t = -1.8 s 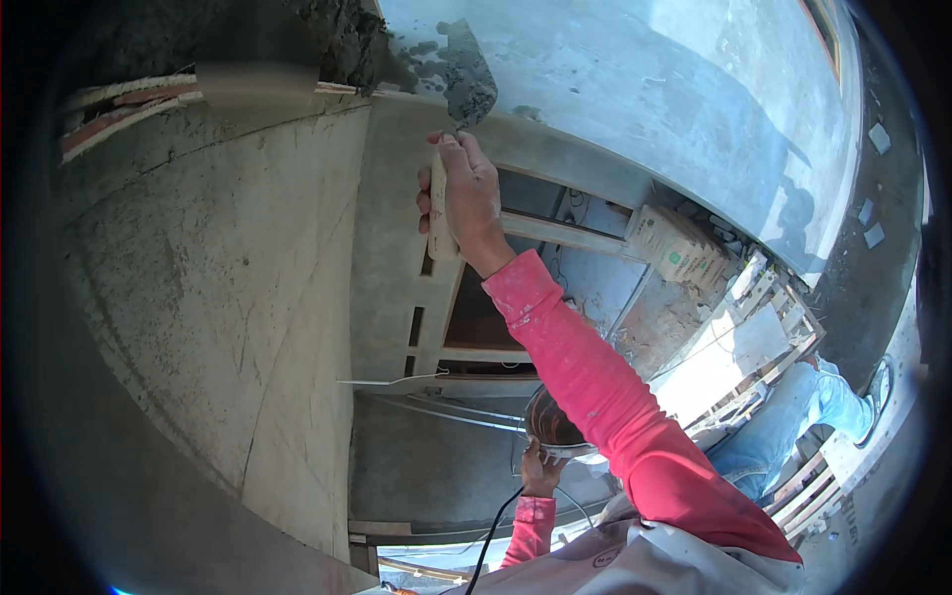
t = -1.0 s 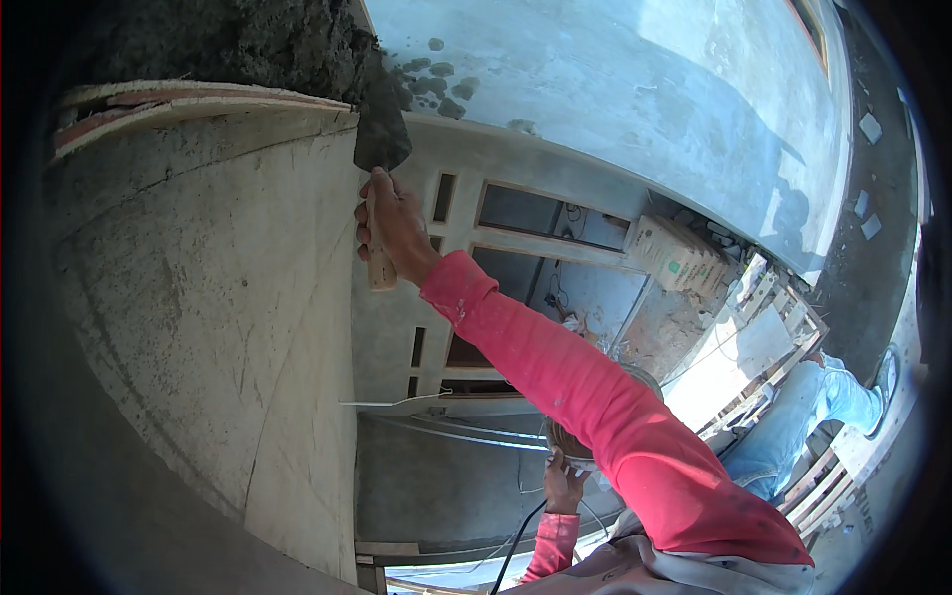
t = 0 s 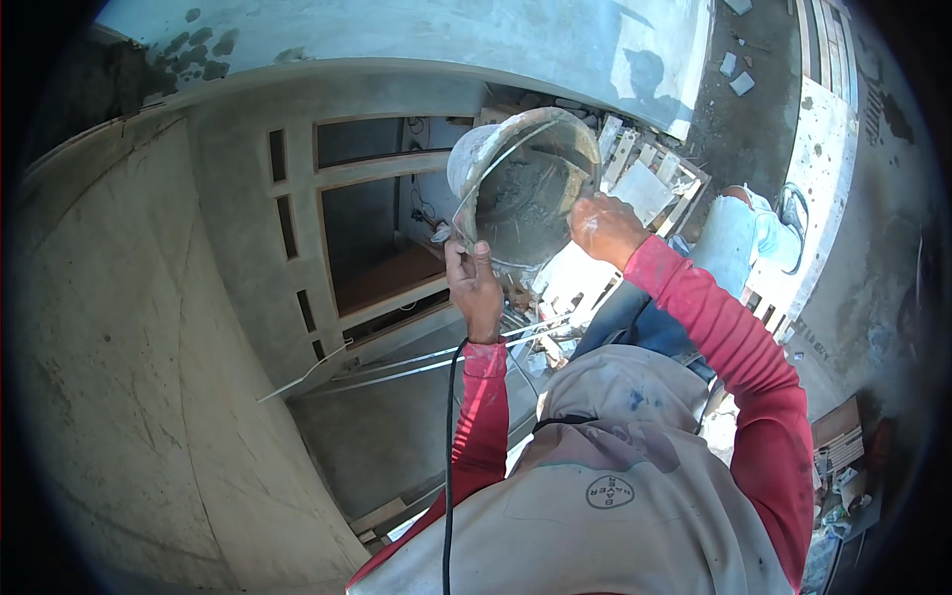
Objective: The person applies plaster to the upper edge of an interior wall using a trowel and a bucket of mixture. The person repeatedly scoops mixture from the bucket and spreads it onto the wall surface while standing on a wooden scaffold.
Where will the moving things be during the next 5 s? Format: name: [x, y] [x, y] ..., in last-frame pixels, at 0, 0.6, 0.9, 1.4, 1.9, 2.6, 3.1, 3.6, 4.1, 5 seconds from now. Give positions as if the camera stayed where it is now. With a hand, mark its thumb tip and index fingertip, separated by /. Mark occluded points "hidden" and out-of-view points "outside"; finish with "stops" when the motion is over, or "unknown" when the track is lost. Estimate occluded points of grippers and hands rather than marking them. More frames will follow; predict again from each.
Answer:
wooden-handled trowel: [565, 211] [557, 222] [473, 198] [132, 115] [596, 225] [527, 197] [487, 198] [164, 132] [513, 227] [625, 158]
grey plaster-coated bucket: [524, 187] [537, 163] [450, 200] [454, 294] [464, 214] [536, 138] [457, 171] [434, 308] [446, 255] [541, 133]
left hand: [478, 240]/[474, 249] [485, 213]/[484, 220] [413, 264]/[419, 256] [422, 343]/[431, 349] [392, 256]/[406, 261] [446, 167]/[449, 192] [372, 223]/[391, 202] [384, 342]/[391, 327] [375, 292]/[398, 304] [476, 145]/[464, 189]
right hand: [575, 227]/[582, 223] [556, 230]/[562, 249] [490, 192]/[476, 225] [141, 111]/[142, 117] [589, 222]/[592, 239] [539, 227]/[549, 208] [502, 187]/[493, 225] [168, 131]/[165, 142] [510, 243]/[526, 253] [605, 202]/[623, 195]

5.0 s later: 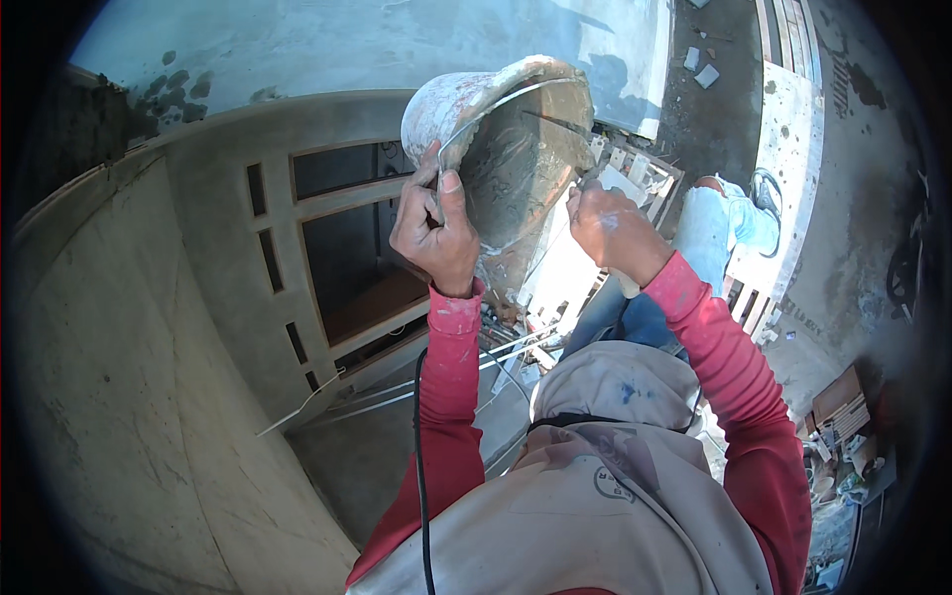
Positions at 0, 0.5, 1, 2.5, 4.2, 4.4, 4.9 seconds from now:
wooden-handled trowel: [588, 167] [552, 239] [611, 171] [587, 229] [518, 183] [440, 159] [143, 176]
grey plaster-coated bucket: [503, 153] [561, 185] [589, 188] [568, 196] [502, 109] [424, 190] [494, 322]
left hand: [442, 171]/[436, 213] [480, 176]/[483, 203] [513, 165]/[522, 199] [508, 192]/[510, 198] [394, 139]/[416, 163] [362, 239]/[379, 224] [434, 376]/[437, 364]
right hand: [572, 211]/[589, 202] [554, 232]/[553, 261] [592, 218]/[596, 208] [603, 254]/[597, 233] [524, 185]/[528, 219] [460, 165]/[447, 192] [146, 206]/[144, 207]

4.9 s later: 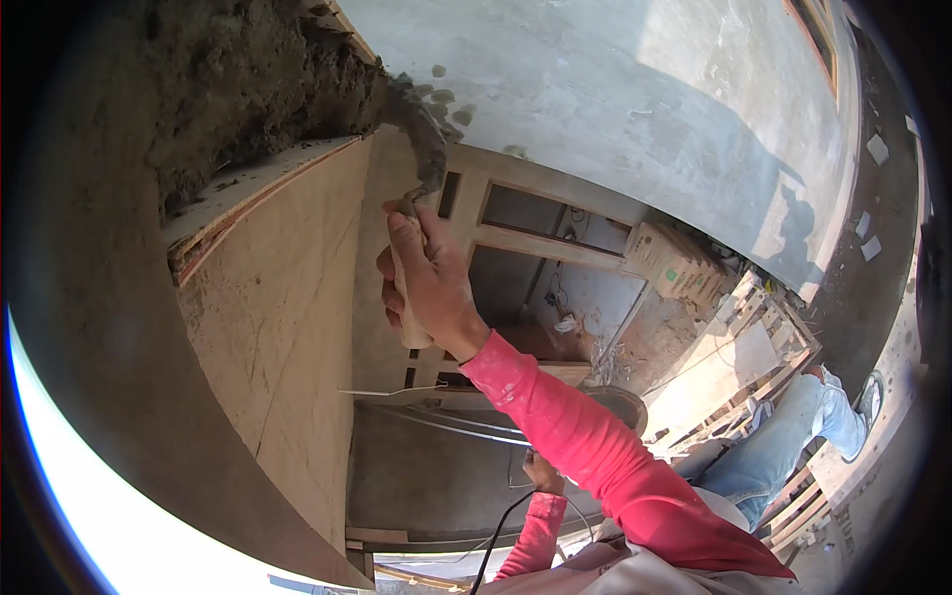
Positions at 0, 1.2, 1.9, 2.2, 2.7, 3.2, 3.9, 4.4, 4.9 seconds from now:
wooden-handled trowel: [418, 193] [415, 227] [433, 214] [430, 230] [376, 204] [418, 245] [497, 214] [392, 192] [382, 213]
grey plaster-coated bucket: [602, 422] [624, 413] [614, 425] [618, 412] [625, 415] stops
left hand: [532, 441]/[539, 433] [557, 441]/[562, 444] [565, 448]/[568, 446] [566, 449]/[567, 445] [560, 451]/[564, 458] [577, 446]/[577, 451] [579, 439]/[579, 445] [567, 445]/[569, 451] [573, 445]/[577, 448]
right hand: [417, 222]/[406, 214] [405, 239]/[385, 274] [419, 241]/[411, 230] [424, 236]/[402, 253] [370, 207]/[360, 242] [430, 247]/[417, 290] [491, 224]/[462, 237] [391, 191]/[376, 222] [383, 214]/[363, 255]

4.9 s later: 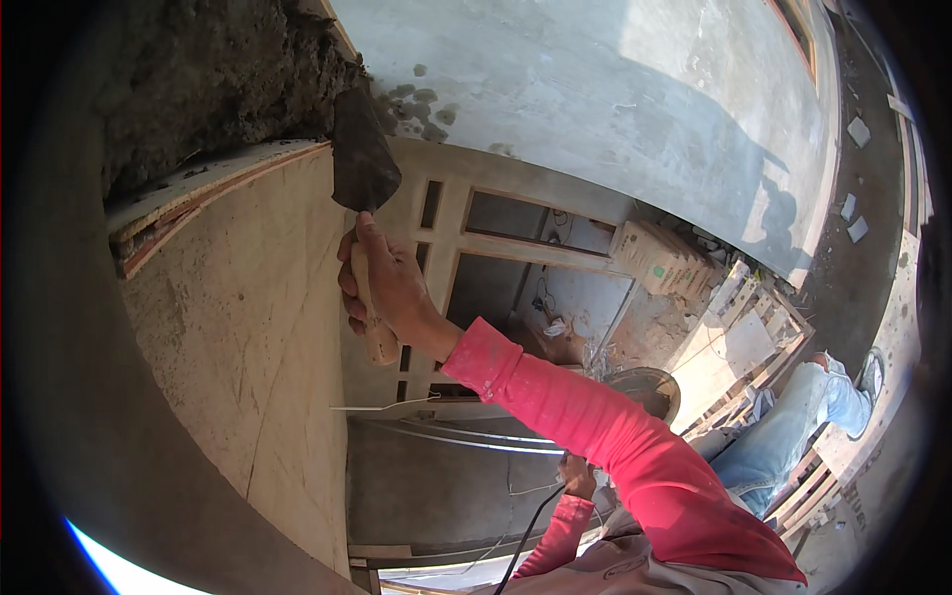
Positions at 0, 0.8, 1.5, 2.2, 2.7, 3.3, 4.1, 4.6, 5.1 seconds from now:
wooden-handled trowel: [366, 211] [402, 163] [880, 346] [843, 333] [921, 322] [911, 288] [880, 305] [878, 293] [880, 288]
grey plaster-coated bucket: [634, 408] [632, 407] [725, 345] [784, 311] [784, 314] [753, 294] [565, 518] [630, 593] [706, 545]
left hand: [577, 445]/[582, 448] [579, 434]/[586, 437] [679, 340]/[683, 353] [750, 311]/[751, 327] [751, 323]/[755, 329] [724, 312]/[726, 309] [553, 544]/[555, 545] outside [668, 593]/[676, 589]
right hand: [367, 212]/[347, 258] [428, 152]/[394, 165] [805, 337]/[818, 340] [821, 358]/[835, 350] [907, 333]/[917, 337] [899, 316]/[905, 310] [894, 324]/[892, 317] [886, 308]/[892, 302] [888, 287]/[895, 283]

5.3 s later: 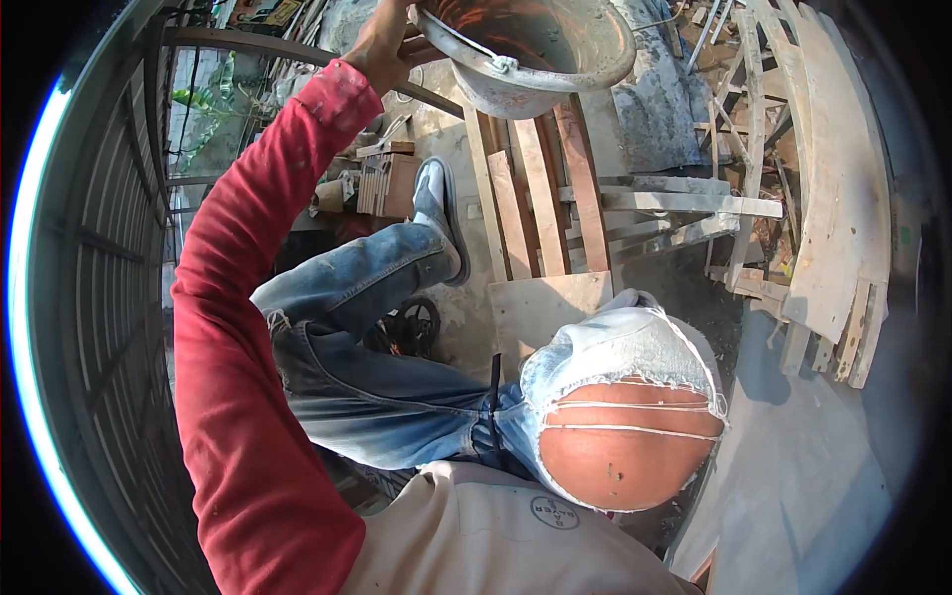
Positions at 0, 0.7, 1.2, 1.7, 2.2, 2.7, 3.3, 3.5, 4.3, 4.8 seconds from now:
wooden-handled trowel: [634, 458] [634, 467] hidden hidden hidden [662, 216] [642, 224] [645, 224] [613, 189] [657, 247]
grey plaster-coated bucket: [524, 45] [489, 111] stops
left hand: outside/[432, 10] [403, 129]/[424, 130] [401, 132]/[426, 139] [434, 234]/[407, 234] [498, 291]/[484, 265] [503, 276]/[513, 281] [497, 282]/[482, 277] [479, 290]/[492, 300] [470, 288]/[469, 262] [484, 278]/[462, 266]
right hand: [628, 457]/[620, 458] [614, 462]/[610, 457] [625, 465]/[615, 458] [657, 449]/[652, 448] [706, 391]/[706, 394] [658, 205]/[653, 212] [624, 223]/[634, 223] [622, 230]/[633, 237] [616, 210]/[623, 199] [652, 261]/[668, 268]

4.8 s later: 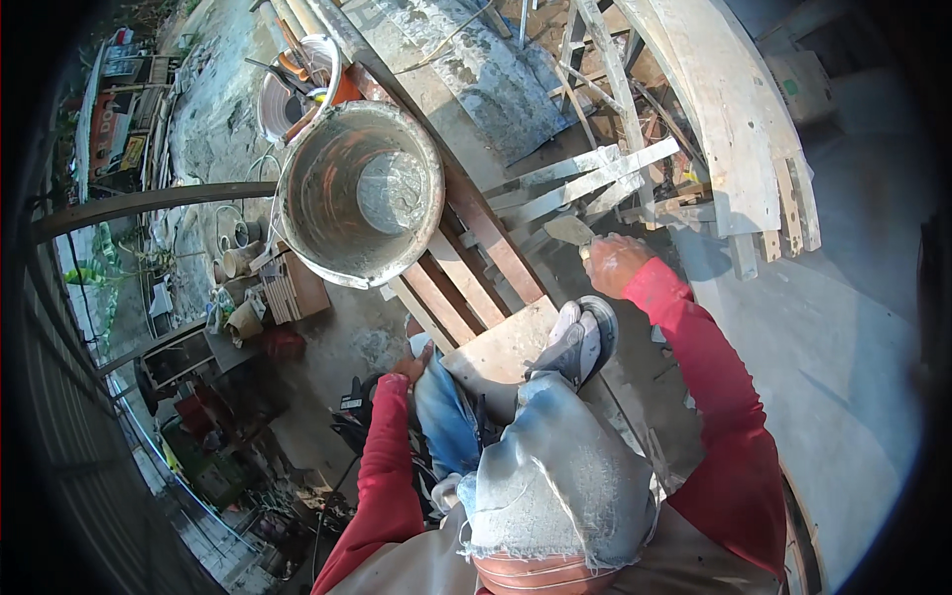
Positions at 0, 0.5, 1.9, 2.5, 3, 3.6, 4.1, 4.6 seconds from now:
wooden-handled trowel: [583, 244] [613, 252] [919, 240] [585, 228] hidden hidden hidden hidden
left hand: [429, 343]/[402, 339] [428, 347]/[403, 336] [424, 334]/[445, 356] [451, 357]/[426, 345] [396, 247]/[392, 249] [445, 263]/[445, 251] [441, 254]/[440, 247] [430, 241]/[432, 235]
right hand: [585, 261]/[601, 257] [644, 278]/[641, 256] [897, 194]/[895, 186] [572, 251]/[577, 247] [580, 217]/[574, 215] [608, 232]/[605, 234] [593, 221]/[589, 226] [572, 207]/[567, 211]

